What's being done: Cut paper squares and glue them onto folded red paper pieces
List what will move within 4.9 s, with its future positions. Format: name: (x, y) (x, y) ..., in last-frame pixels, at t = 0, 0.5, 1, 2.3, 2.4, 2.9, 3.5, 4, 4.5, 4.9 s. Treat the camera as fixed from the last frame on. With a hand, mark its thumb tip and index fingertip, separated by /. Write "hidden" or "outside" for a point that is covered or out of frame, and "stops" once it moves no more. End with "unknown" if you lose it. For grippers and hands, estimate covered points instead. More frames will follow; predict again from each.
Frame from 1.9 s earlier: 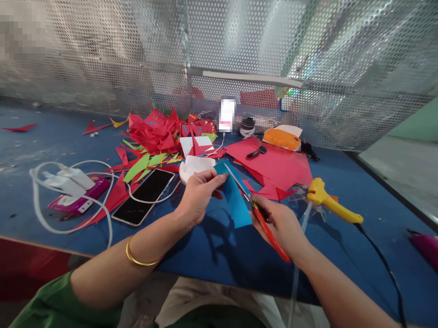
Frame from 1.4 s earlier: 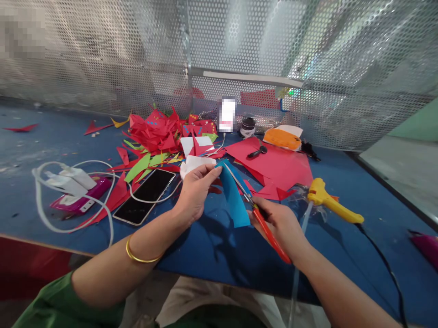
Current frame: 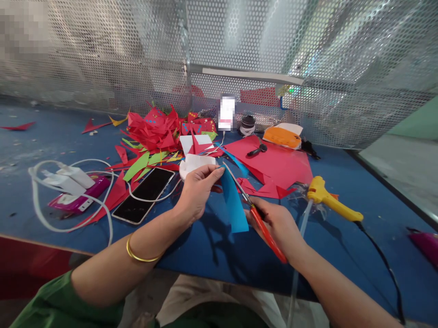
scissors with red and yellow handles: (248, 202) (263, 188) (256, 196) (251, 196) (252, 196) (263, 193) (261, 191) (254, 193) (254, 193) (247, 198)
wide blue paper piece: (233, 200) (209, 152) (166, 157) stops
narrow blue paper strip: hidden hidden hidden hidden hidden (187, 189) (212, 183) (198, 204) (201, 207) (204, 232)
left hand: (227, 168)/(225, 175) (189, 136)/(185, 139) (162, 141)/(161, 133) unknown
right hand: (244, 211)/(243, 215) (254, 190)/(251, 191) (244, 201)/(247, 200) (240, 204)/(242, 202) (240, 203)/(243, 202) (252, 199)/(248, 194) (248, 199)/(247, 188) (241, 202)/(243, 190) (240, 202)/(243, 190) (231, 212)/(235, 194)

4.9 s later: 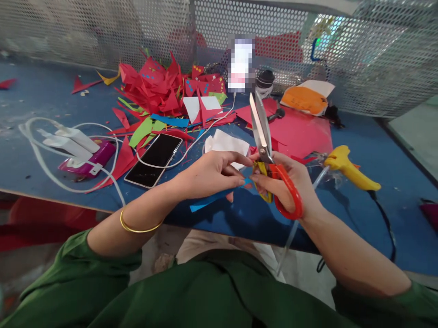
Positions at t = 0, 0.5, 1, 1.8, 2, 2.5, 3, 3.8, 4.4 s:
scissors with red and yellow handles: (268, 162) (304, 142) (286, 154) (284, 154) (276, 167) (267, 165) (267, 167) (268, 168) (285, 146)
narrow blue paper strip: (219, 195) (238, 152) (226, 147) (216, 137) (206, 129) (202, 127) (201, 126) (198, 124) (203, 128)
left hand: (247, 184)/(254, 168) (234, 150)/(226, 160) (253, 166)/(247, 178) (242, 153)/(236, 160) (237, 145)/(230, 148) (237, 141)/(227, 146) (238, 142)/(228, 147) (238, 141)/(227, 146) (229, 137)/(233, 147)
right hand: (249, 175)/(252, 159) (273, 159)/(274, 146) (259, 167)/(261, 152) (270, 170)/(265, 156) (260, 185)/(259, 159) (256, 183)/(258, 158) (257, 179)/(257, 157) (258, 179)/(255, 159) (267, 160)/(287, 140)

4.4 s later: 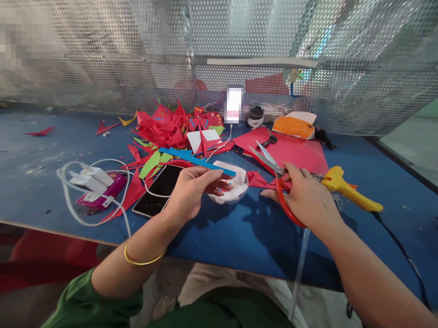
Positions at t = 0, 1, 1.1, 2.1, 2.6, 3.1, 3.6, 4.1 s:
scissors with red and yellow handles: (279, 172) (262, 158) (266, 159) (273, 192) (265, 201) (251, 179) (234, 187) (234, 187)
narrow blue paper strip: (204, 164) (210, 170) (214, 170) (208, 194) (206, 194) (221, 205) (218, 210) (218, 208)
yellow hot glue gun: (348, 190) (348, 190) (348, 190) (348, 190) (348, 190) (348, 190) (348, 190) (340, 181)
left hand: (226, 171)/(231, 178) (235, 180)/(232, 190) (229, 178)/(231, 175) (228, 176)/(227, 184) (227, 173)/(227, 181) (244, 193)/(243, 200) (243, 192)/(244, 198) (241, 189)/(241, 195)
right hand: (265, 186)/(281, 166) (242, 177)/(248, 160) (246, 177)/(250, 161) (260, 209)/(258, 187) (254, 215)/(253, 198) (249, 194)/(258, 166) (292, 205)/(305, 178) (318, 190)/(371, 174)

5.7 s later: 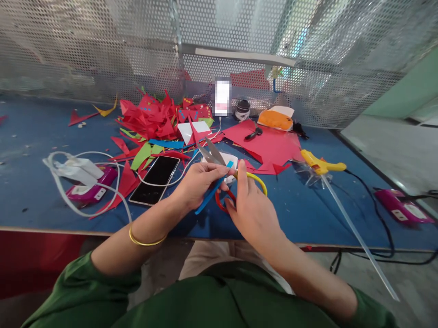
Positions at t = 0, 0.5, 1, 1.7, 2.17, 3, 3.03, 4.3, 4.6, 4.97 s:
scissors with red and yellow handles: (225, 169) (258, 164) (257, 184) (248, 189) (247, 188) (250, 189) (251, 187) (261, 182) (260, 208) (255, 212)
narrow blue paper strip: (214, 189) (216, 172) (217, 159) (218, 160) (218, 159) (218, 160) (217, 159) (222, 179) stops
left hand: (232, 170)/(234, 175) (217, 154)/(219, 155) (220, 158)/(218, 164) (220, 160)/(219, 165) (220, 159)/(219, 165) (218, 159)/(217, 165) (218, 158)/(217, 164) (221, 179)/(221, 183) (224, 180)/(224, 185) (223, 181)/(226, 185)
right hand: (233, 196)/(242, 160) (247, 177)/(249, 159) (251, 194)/(248, 179) (243, 196)/(238, 191) (241, 193)/(243, 196) (243, 192)/(243, 192) (244, 191)/(242, 189) (254, 194)/(255, 178) (258, 221)/(252, 203) (253, 226)/(245, 206)

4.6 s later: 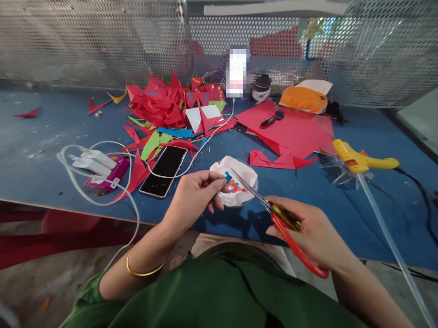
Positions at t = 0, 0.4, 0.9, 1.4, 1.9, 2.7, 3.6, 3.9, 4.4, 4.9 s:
scissors with red and yellow handles: (270, 208) (263, 211) (264, 201) (261, 176) (265, 181) stops
narrow blue paper strip: (227, 178) (229, 178) (230, 173) (229, 152) (230, 156) stops
left hand: (229, 179)/(229, 184) (228, 180)/(231, 183) (230, 179)/(231, 180) (231, 155)/(230, 160) stops
right hand: (265, 224)/(261, 203) (259, 230)/(253, 206) (259, 219)/(253, 199) (258, 189)/(254, 173) (260, 192)/(255, 179) stops

